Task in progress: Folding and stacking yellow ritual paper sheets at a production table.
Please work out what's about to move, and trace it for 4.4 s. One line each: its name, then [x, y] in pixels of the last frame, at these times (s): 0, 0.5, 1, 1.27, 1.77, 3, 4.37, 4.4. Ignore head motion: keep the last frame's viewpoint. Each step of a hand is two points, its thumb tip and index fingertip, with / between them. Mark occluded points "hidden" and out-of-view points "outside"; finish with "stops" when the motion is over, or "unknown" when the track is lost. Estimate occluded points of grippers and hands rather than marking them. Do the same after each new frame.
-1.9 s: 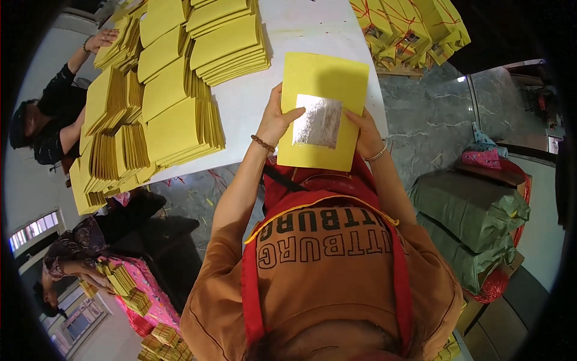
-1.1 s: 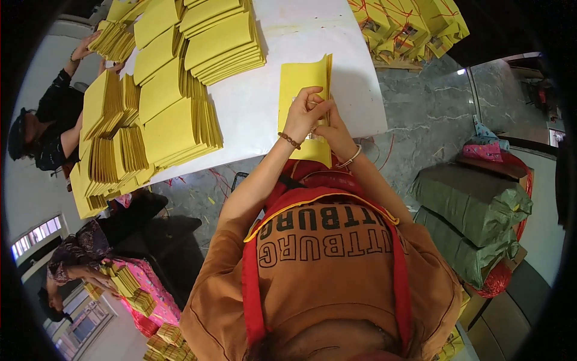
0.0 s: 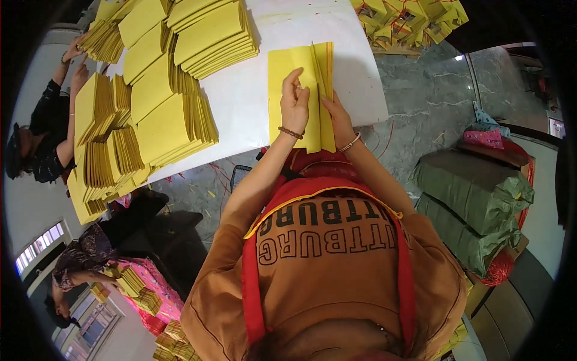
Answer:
left hand: [305, 89]/[297, 71] [317, 89]/[313, 78] [320, 86]/[307, 72] [318, 92]/[312, 77] stops

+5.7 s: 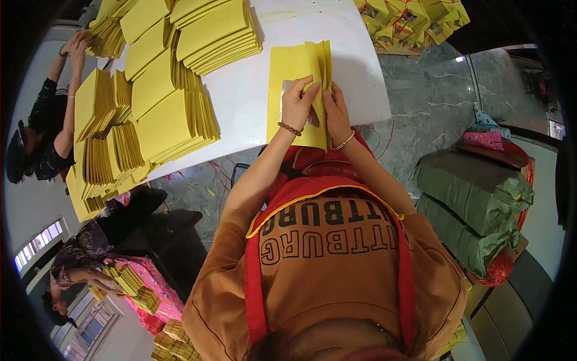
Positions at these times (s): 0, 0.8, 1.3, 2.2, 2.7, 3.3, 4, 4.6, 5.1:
left hand: [315, 87]/[314, 78] [313, 83]/[314, 79] [316, 83]/[314, 81] [323, 85]/[314, 73] [322, 86]/[313, 74] [299, 82]/[296, 75] [275, 80]/[260, 63] [313, 85]/[293, 67] [281, 83]/[262, 73]

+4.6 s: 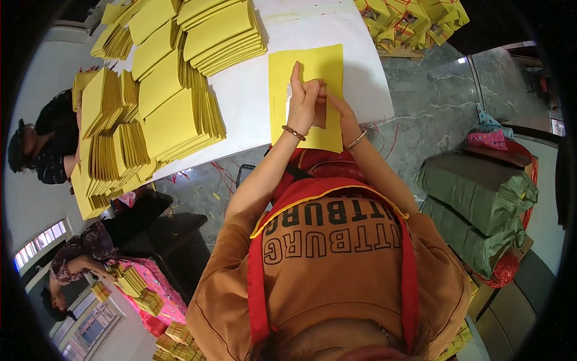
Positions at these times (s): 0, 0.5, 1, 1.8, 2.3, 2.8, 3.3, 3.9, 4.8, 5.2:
stack of yellow foil-patched paper sheets: [307, 97] [310, 91] [316, 80] [321, 74] [320, 83] [353, 69] [322, 90] [309, 98] [311, 90] [298, 82]
single yellow sheet with silver foil: hidden hidden hidden hidden [322, 69] [272, 93] [279, 97] hidden hidden hidden
left hand: [316, 83]/[296, 66] [284, 83]/[266, 73] [291, 80]/[278, 66] [291, 78]/[280, 58] [305, 91]/[308, 83] [239, 104]/[236, 92] [281, 96]/[279, 81] [283, 96]/[278, 84] [272, 100]/[272, 78] [284, 90]/[281, 75]
right hand: [333, 92]/[318, 88] [338, 89]/[327, 83] [345, 72]/[333, 64] [345, 75]/[337, 67] [347, 78]/[337, 70] [378, 75]/[369, 65] [348, 87]/[340, 82] [330, 91]/[324, 85] [342, 99]/[334, 75] [346, 71]/[323, 65]

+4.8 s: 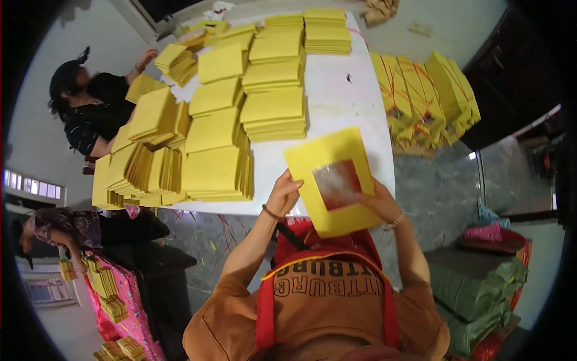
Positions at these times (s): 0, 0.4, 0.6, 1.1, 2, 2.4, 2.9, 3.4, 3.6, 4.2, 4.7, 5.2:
stack of yellow foil-patched paper sheets: [334, 182] [325, 173] [325, 177] [342, 171] [340, 160] [359, 147] [359, 150] [357, 143] [362, 156] [359, 169] stops
single yellow sheet with silver foil: hidden hidden hidden hidden [132, 11] [132, 11] [136, 49] [183, 50] [328, 66] [356, 163] stops
left hand: [301, 183]/[305, 164] [313, 178]/[313, 164] [315, 181]/[312, 177] [308, 169]/[305, 166] [283, 137]/[278, 119] [170, 43]/[156, 50] [138, 50]/[135, 48] [152, 64]/[155, 62] [264, 117]/[270, 95] [364, 196]/[371, 178] [369, 194]/[372, 176] [360, 192]/[369, 165]
right hand: [356, 195]/[354, 174] [365, 173]/[348, 165] [357, 176]/[342, 167] [387, 188]/[384, 164] [368, 170]/[366, 163] [380, 166]/[377, 157] [380, 170]/[377, 161] [377, 165]/[374, 159] [378, 178]/[379, 172] [370, 192]/[371, 184] [373, 192]/[371, 185] [377, 187]/[376, 180]

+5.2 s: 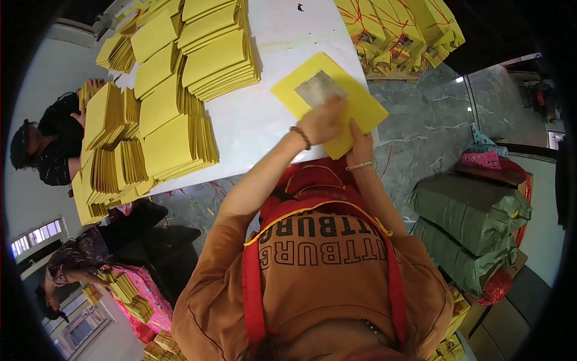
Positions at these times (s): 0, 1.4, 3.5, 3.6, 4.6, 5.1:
stack of yellow foil-patched paper sheets: [330, 103] [323, 101] [317, 116] [318, 115] [318, 126] [326, 112]
left hand: [336, 128]/[341, 96] [274, 96]/[276, 86] [281, 114]/[273, 95] [283, 117]/[273, 94] [295, 148]/[299, 132] [308, 142]/[307, 112]
right hand: [355, 120]/[353, 112] [388, 118]/[373, 107] [333, 113]/[328, 110] [335, 114]/[330, 111] [340, 146]/[337, 132] [356, 132]/[357, 120]

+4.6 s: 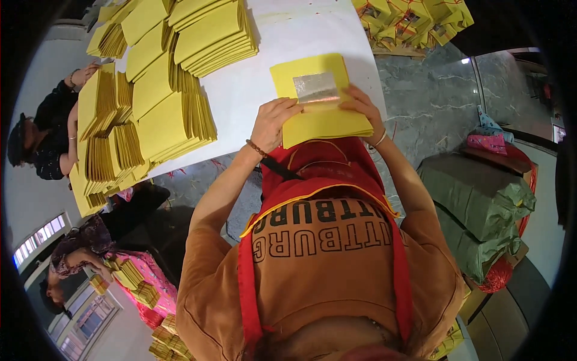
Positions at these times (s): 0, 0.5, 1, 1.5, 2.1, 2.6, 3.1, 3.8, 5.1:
stack of yellow foil-patched paper sheets: [320, 98] [329, 84] [324, 78] [321, 79] [290, 49] [305, 70] [302, 80] [304, 54] [302, 51]
left hand: [297, 122]/[300, 105] [310, 115]/[308, 83] [292, 81]/[270, 49] [276, 83]/[270, 66] [272, 68]/[278, 45] [265, 80]/[272, 48] [266, 86]/[265, 76] [254, 74]/[256, 61] [277, 67]/[278, 72]
right hand: [344, 120]/[341, 105] [362, 104]/[362, 93] [360, 105]/[361, 91] [363, 89]/[363, 78] [360, 77]/[367, 60] [339, 67]/[340, 55] [340, 81]/[342, 68] [342, 63]/[341, 59] [318, 63]/[315, 57]

